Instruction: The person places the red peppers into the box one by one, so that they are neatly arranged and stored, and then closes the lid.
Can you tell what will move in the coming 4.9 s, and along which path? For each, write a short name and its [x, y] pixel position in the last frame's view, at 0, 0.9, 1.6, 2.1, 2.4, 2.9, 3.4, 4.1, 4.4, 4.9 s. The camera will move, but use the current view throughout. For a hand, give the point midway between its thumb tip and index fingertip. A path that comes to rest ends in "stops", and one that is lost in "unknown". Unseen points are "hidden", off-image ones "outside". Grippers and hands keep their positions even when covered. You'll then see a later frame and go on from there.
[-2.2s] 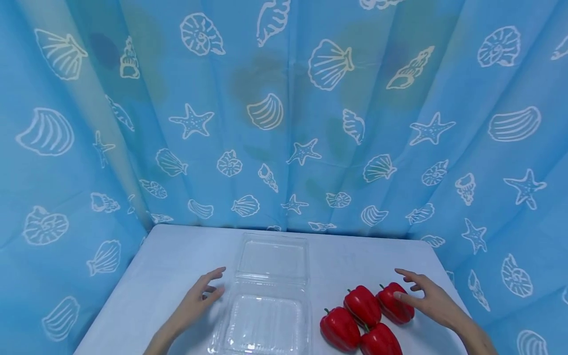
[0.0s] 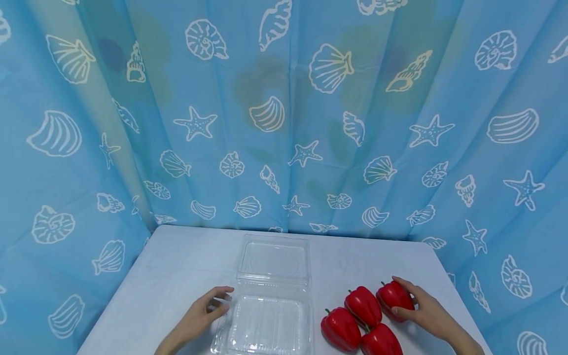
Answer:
red bell pepper: [395, 301] [393, 291] [386, 285] [385, 284] [384, 282] [382, 281] [380, 280] [377, 279] [375, 279] [372, 279]
right hand: [391, 292] [391, 283] [384, 278] [382, 276] [381, 275] [379, 273] [378, 271] [375, 271] stops

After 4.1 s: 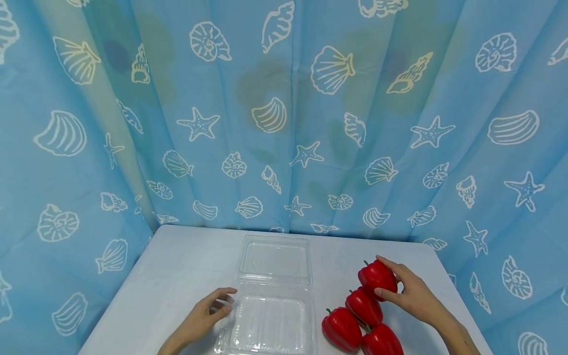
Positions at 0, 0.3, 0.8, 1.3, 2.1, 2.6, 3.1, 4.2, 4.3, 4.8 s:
red bell pepper: [378, 279] [376, 279] [373, 279] [368, 278] [359, 277] [356, 278] [350, 277] [331, 281] [329, 281] [322, 283]
right hand: [376, 271] [374, 270] [372, 271] [367, 269] [360, 270] [356, 271] [350, 270] [332, 275] [331, 276] [324, 277]

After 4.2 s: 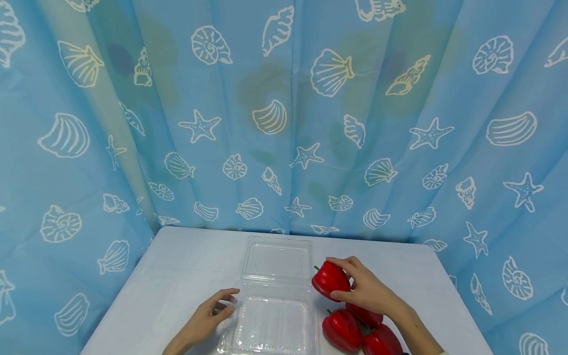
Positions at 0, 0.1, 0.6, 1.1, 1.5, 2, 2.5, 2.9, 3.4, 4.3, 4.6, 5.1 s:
red bell pepper: [331, 281] [329, 281] [322, 284] [317, 286] [313, 286] [306, 289] [300, 292] [296, 295] [294, 300] [293, 306] stops
right hand: [332, 276] [331, 276] [324, 277] [319, 280] [316, 281] [309, 283] [303, 288] [300, 291] [300, 297] [299, 303] stops

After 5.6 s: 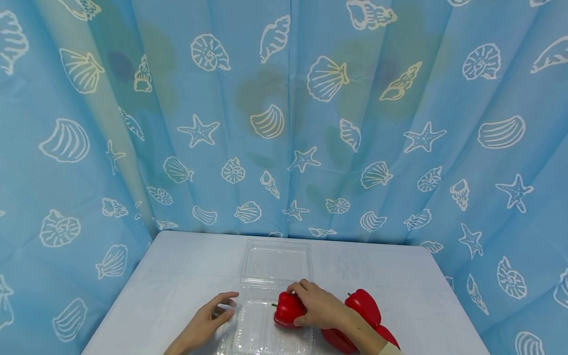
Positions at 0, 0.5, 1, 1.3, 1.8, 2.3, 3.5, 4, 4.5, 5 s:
right hand: [296, 306] [299, 304] [311, 294] [319, 291] [337, 288] [354, 292] [361, 300] stops

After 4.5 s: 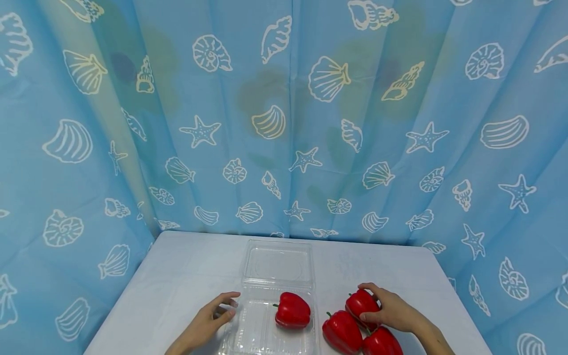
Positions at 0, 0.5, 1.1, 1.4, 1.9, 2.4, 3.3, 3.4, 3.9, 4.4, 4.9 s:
red bell pepper: [363, 308] [363, 306] [362, 297] [360, 291] [360, 283] [360, 280] [352, 282] [351, 282] [344, 285] [339, 287] [336, 288]
right hand: [362, 300] [362, 298] [361, 288] [359, 283] [358, 277] [358, 272] [353, 273] [352, 273] [345, 276] [340, 281] [338, 283]

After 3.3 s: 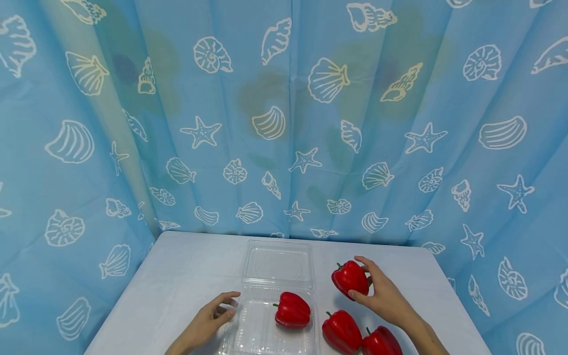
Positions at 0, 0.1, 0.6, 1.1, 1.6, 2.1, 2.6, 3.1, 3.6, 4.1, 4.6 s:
red bell pepper: [351, 280] [350, 280] [343, 282] [337, 285] [334, 287] [330, 288] [326, 288] [321, 292] [316, 297] [310, 306] [305, 323]
right hand: [352, 273] [351, 273] [345, 276] [340, 280] [337, 283] [334, 282] [330, 283] [326, 285] [321, 290] [317, 296] [310, 311]

